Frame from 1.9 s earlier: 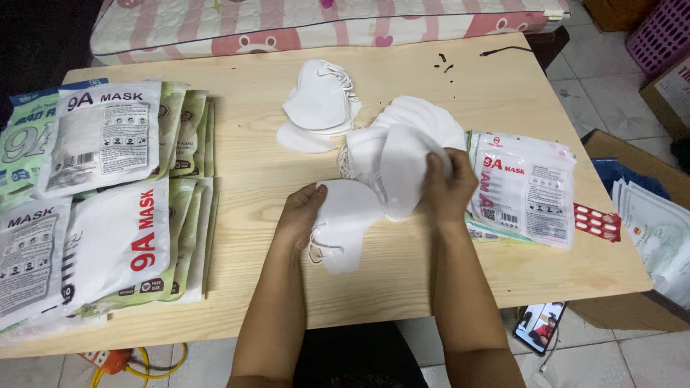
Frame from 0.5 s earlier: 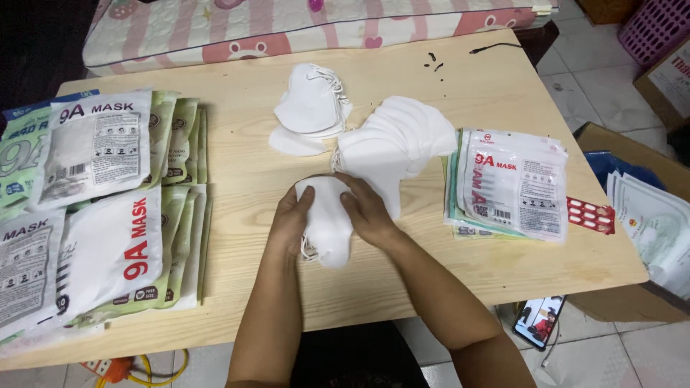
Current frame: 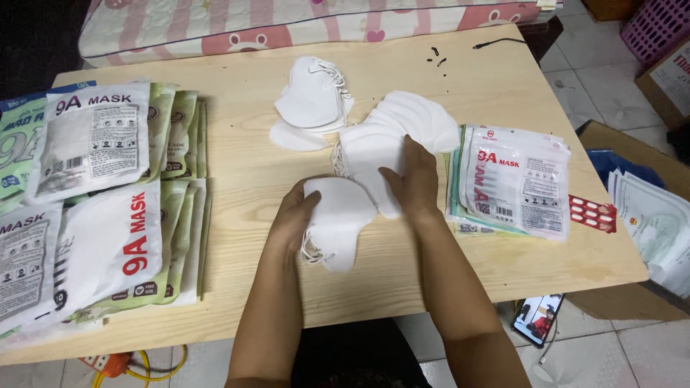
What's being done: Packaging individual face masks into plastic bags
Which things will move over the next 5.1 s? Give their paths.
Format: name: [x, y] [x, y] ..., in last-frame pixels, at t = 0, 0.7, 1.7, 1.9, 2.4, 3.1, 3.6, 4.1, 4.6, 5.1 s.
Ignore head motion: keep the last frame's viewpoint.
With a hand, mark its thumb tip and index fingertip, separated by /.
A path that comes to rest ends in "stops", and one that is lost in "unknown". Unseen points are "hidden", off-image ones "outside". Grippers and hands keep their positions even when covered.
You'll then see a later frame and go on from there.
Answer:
white folded mask: [373, 169] [385, 166] [332, 212] [334, 211] [335, 215] hidden hidden hidden hidden hidden
white folded mask: hidden hidden [372, 161] [372, 161] [375, 168] [337, 207] [335, 213] [334, 213] hidden hidden
white folded mask: hidden hidden hidden hidden hidden [372, 150] [369, 159] [376, 161] [357, 191] [337, 209]
left hand: [320, 190]/[323, 176] [315, 188]/[317, 175] [311, 184]/[315, 170] [311, 187]/[315, 176] [314, 189]/[318, 178] [302, 181]/[310, 174] [311, 185]/[315, 175] [313, 186]/[315, 177] [308, 183]/[313, 175] [307, 177]/[316, 171]
right hand: [385, 170]/[409, 137] [409, 158]/[412, 146] [350, 189]/[347, 185] [376, 168]/[377, 160] [400, 162]/[411, 144] [359, 185]/[364, 174] [387, 157]/[403, 137] [404, 150]/[409, 150] [379, 171]/[381, 165] [359, 189]/[359, 181]

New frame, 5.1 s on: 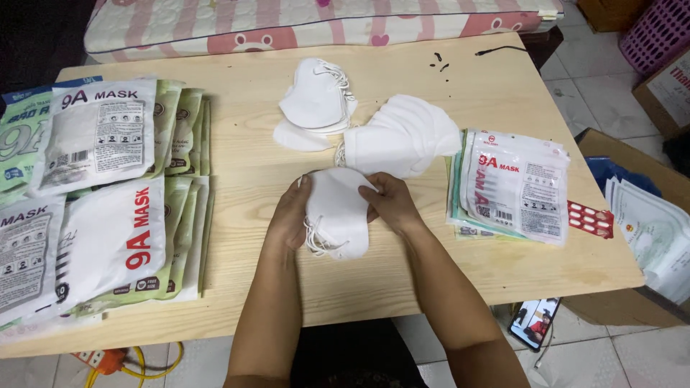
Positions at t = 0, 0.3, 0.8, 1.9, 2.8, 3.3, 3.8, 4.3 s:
white folded mask: [375, 152] [375, 152] [378, 159] [335, 213] [336, 213] [336, 213] [333, 213] hidden
white folded mask: hidden hidden hidden [372, 158] [387, 165] [388, 164] [383, 177] [338, 211]
right hand: [361, 188]/[361, 180] [386, 158]/[391, 156] [404, 151]/[409, 148] [388, 156]/[401, 143] [413, 156]/[423, 149] [421, 158]/[424, 151] [397, 166]/[404, 159] [371, 179]/[373, 173]

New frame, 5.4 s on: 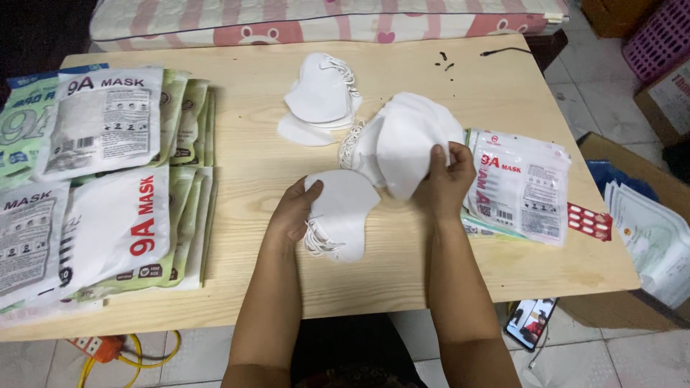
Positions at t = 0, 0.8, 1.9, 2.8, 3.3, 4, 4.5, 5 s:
white folded mask: [410, 149] [340, 205] [337, 216] hidden hidden hidden hidden hidden
white folded mask: hidden [388, 148] [405, 148] [375, 189] [345, 201] [344, 212] [342, 212] hidden
white folded mask: hidden hidden hidden hidden [389, 140] [388, 147] [410, 142] [348, 205]
left hand: [323, 181]/[325, 174] [326, 186]/[296, 151] [324, 186]/[327, 181] [320, 176]/[320, 174] [318, 173]/[327, 172] [323, 182]/[331, 177] [324, 182]/[331, 177] [314, 179]/[324, 177]
right hand: [442, 146]/[449, 146] [391, 165]/[394, 167] [433, 153]/[438, 149] [401, 170]/[405, 165] [371, 182]/[375, 178] [407, 159]/[422, 147] [439, 150]/[452, 136] [374, 189]/[373, 170]

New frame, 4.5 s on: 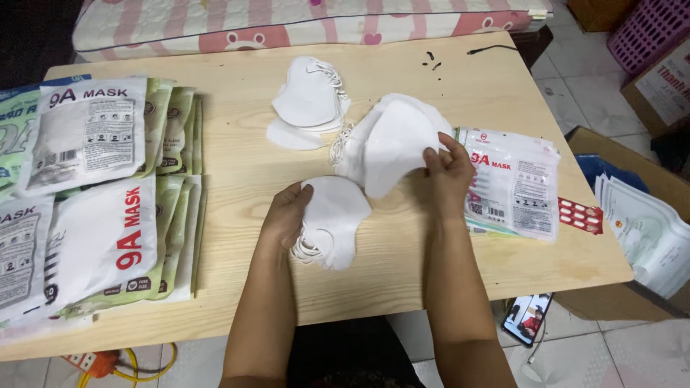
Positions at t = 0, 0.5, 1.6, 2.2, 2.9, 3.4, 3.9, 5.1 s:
white folded mask: [398, 144] [338, 210] [336, 213] hidden hidden hidden hidden hidden
white folded mask: hidden [378, 144] [395, 141] [338, 209] [339, 217] [338, 219] hidden hidden
white folded mask: hidden hidden hidden [375, 144] [375, 148] [383, 152] [356, 204] [340, 218]
right hand: [427, 152]/[438, 137] [364, 192]/[362, 173] [421, 147]/[429, 146] [367, 192]/[369, 184] [397, 155]/[411, 146] [420, 155]/[422, 152] [385, 182]/[389, 176] [411, 160]/[417, 160]

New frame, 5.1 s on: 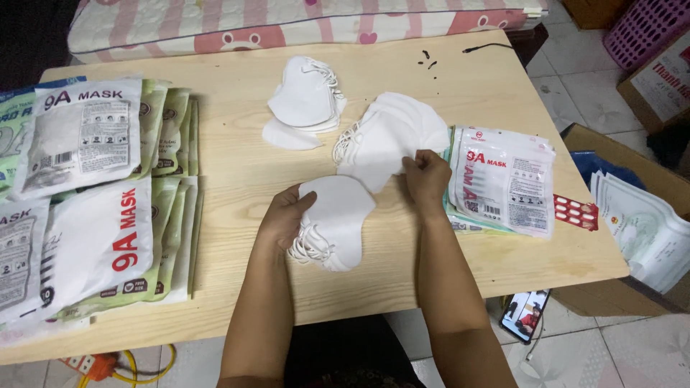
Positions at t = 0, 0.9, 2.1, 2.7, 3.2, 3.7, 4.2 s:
white folded mask: [376, 151] [335, 215] [331, 216] hidden hidden hidden hidden
white folded mask: hidden [376, 147] [374, 191] [334, 212] [333, 217] stops
left hand: [320, 193]/[322, 183] [318, 187]/[321, 182] [315, 189]/[317, 181] [316, 190]/[318, 181] [309, 191]/[297, 165] [317, 196]/[320, 185] [319, 198]/[322, 186]
right hand: [408, 159]/[414, 159] [360, 198]/[363, 194] [382, 170]/[382, 150] [353, 187]/[356, 164] [395, 162]/[407, 151] [409, 155]/[412, 150] [412, 151]/[418, 147]

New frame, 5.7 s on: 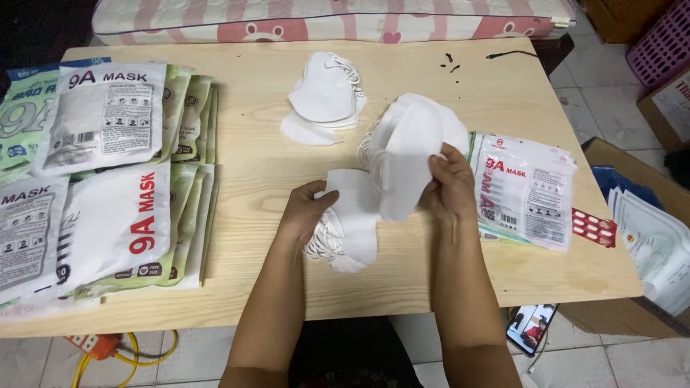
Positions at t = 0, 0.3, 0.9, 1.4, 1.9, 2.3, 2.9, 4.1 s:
white folded mask: [410, 160] [360, 203] [379, 179] [351, 211] [351, 214] [353, 216] hidden hidden
white folded mask: hidden [404, 141] [404, 141] [404, 141] [404, 149] [404, 152] [352, 205] [351, 213]
left hand: [341, 191]/[338, 187] [332, 183]/[335, 182] [329, 183]/[333, 182] [333, 180]/[335, 182] [329, 185]/[335, 177] [334, 185]/[337, 181] [321, 173]/[327, 175] [330, 184]/[328, 176]
right hand: [431, 158]/[437, 147] [388, 182]/[388, 166] [410, 164]/[410, 163] [374, 186]/[376, 186] [416, 165]/[444, 143] [427, 156]/[439, 148] [381, 179]/[382, 178] [434, 151]/[438, 145]

